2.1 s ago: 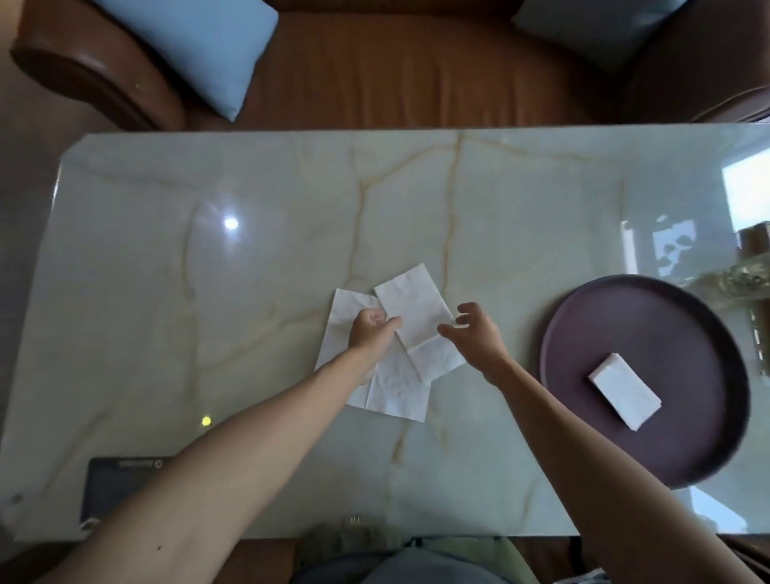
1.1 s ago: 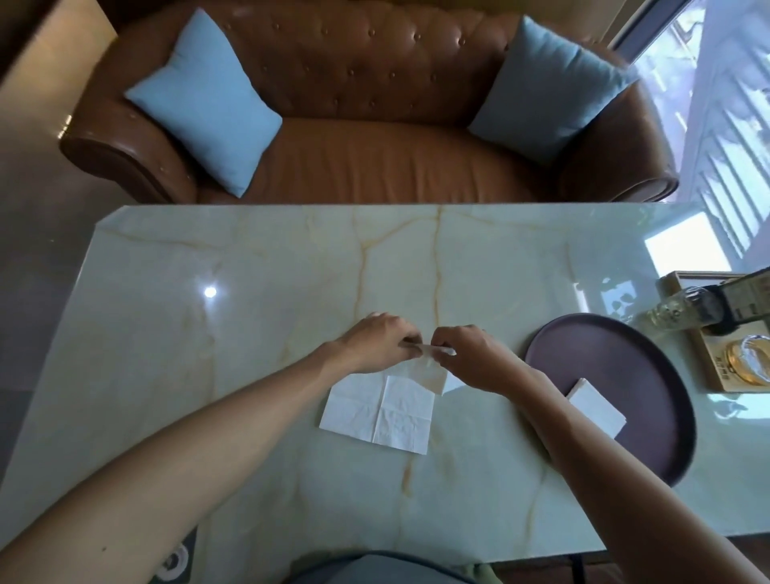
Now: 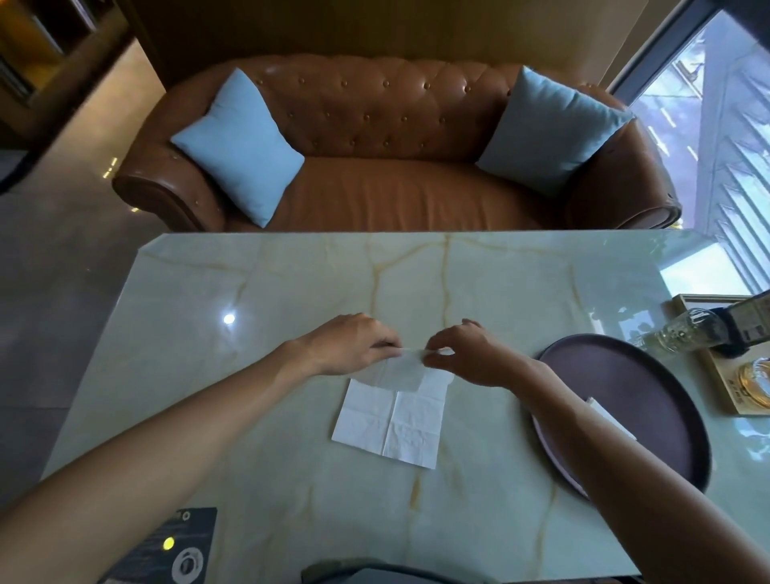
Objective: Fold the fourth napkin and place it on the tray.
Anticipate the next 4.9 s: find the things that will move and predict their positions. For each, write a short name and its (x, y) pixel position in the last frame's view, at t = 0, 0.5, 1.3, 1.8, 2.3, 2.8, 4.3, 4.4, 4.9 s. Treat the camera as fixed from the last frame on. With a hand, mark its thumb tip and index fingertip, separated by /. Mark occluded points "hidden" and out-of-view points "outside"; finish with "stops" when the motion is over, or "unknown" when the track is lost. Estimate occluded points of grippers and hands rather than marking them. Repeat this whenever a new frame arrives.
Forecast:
white paper napkin: (403, 370) (434, 367) (432, 359) (422, 354) (431, 369) (427, 352) (476, 386) (490, 390) (572, 420)
left hand: (401, 347)/(395, 353) (386, 367)/(394, 316) (420, 350)/(425, 347) (414, 341)/(415, 341) (432, 343)/(429, 344) (422, 328)/(421, 340) (471, 360)/(472, 356) (486, 363)/(486, 367) (577, 401)/(575, 405)
right hand: (424, 354)/(426, 355) (435, 359)/(438, 364) (464, 355)/(448, 370) (448, 352)/(446, 347) (447, 344)/(443, 346) (458, 351)/(453, 329) (482, 362)/(478, 365) (496, 366)/(493, 370) (597, 425)/(585, 419)

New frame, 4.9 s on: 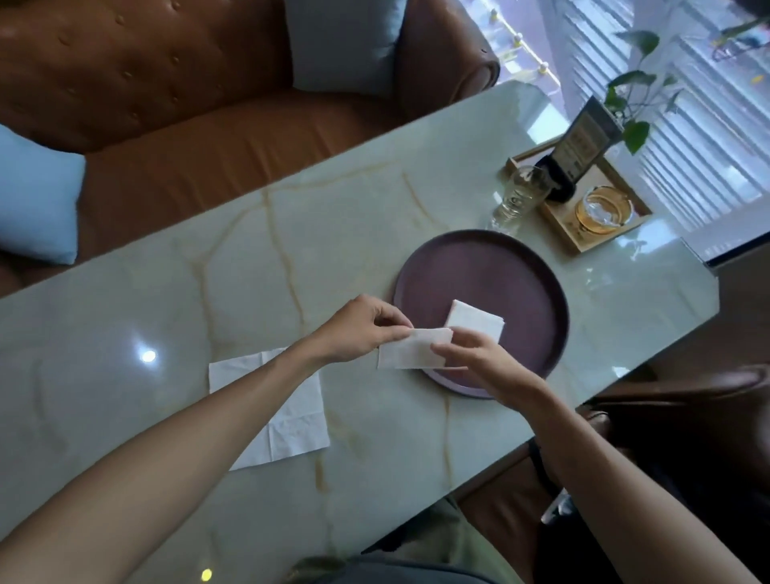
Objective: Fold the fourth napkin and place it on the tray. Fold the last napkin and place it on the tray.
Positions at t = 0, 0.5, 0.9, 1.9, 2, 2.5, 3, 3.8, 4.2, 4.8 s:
white paper napkin: (414, 348) (478, 323) (480, 319) (474, 324) stops
white paper napkin: (274, 409) (274, 409) (274, 409) (274, 409) (274, 409) (274, 409) (274, 409) (275, 413) (264, 409) (229, 429)
left hand: (408, 330)/(410, 333) (449, 318)/(450, 315) (457, 313)/(456, 311) (450, 325)/(472, 298) (447, 332)/(466, 287) (442, 344)/(445, 325) (367, 331)/(358, 313) (229, 417)/(221, 416) (227, 408)/(236, 420) (196, 427)/(209, 434)
right hand: (435, 344)/(427, 340) (490, 338)/(482, 339) (496, 332)/(496, 342) (478, 344)/(488, 313) (478, 344)/(499, 310) (493, 340)/(496, 337) (432, 315)/(431, 315) (287, 409)/(286, 409) (254, 409)/(248, 408) (222, 403)/(197, 371)

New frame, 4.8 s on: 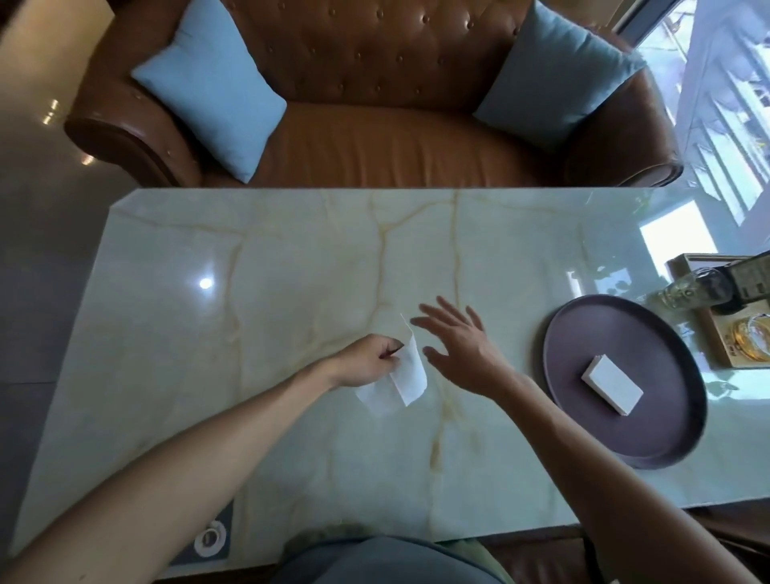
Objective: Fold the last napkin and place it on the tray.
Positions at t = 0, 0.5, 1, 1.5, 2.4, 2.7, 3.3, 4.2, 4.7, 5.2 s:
white paper napkin: (397, 376) (446, 395) (463, 416) (499, 380) (534, 351) (537, 342) (529, 344) (514, 366) (589, 369) (685, 388)
left hand: (394, 360)/(398, 371) (381, 336)/(363, 349) (402, 355)/(402, 344) (427, 327)/(446, 329) (430, 317)/(437, 307) (439, 326)/(439, 294) (428, 328)/(433, 317) (420, 319)/(419, 325) (455, 324)/(452, 330) (499, 357)/(494, 349)
right hand: (427, 351)/(413, 316) (435, 329)/(433, 335) (455, 329)/(453, 336) (461, 318)/(459, 295) (470, 321)/(465, 314) (475, 314)/(484, 283) (455, 339)/(449, 327) (473, 326)/(471, 335) (518, 312)/(474, 330) (537, 363)/(529, 360)

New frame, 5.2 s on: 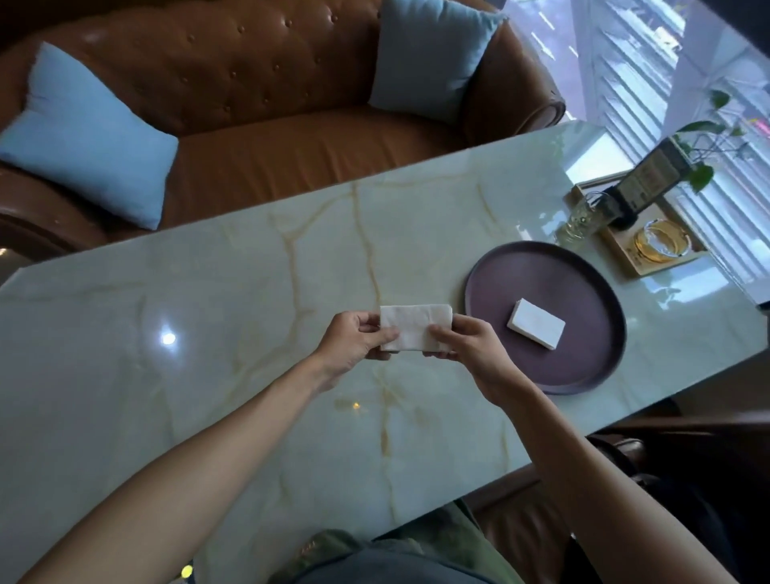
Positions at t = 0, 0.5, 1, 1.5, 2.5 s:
white paper napkin: (415, 328) (501, 322) (542, 322) (542, 321) (534, 326)
left hand: (397, 333)/(395, 326) (473, 314)/(478, 314) (518, 313)/(520, 311) (520, 313)/(519, 308) (508, 323)/(533, 305)
right hand: (431, 328)/(423, 327) (524, 338)/(525, 340) (562, 339)/(561, 337) (563, 341)/(559, 341) (544, 342)/(547, 320)

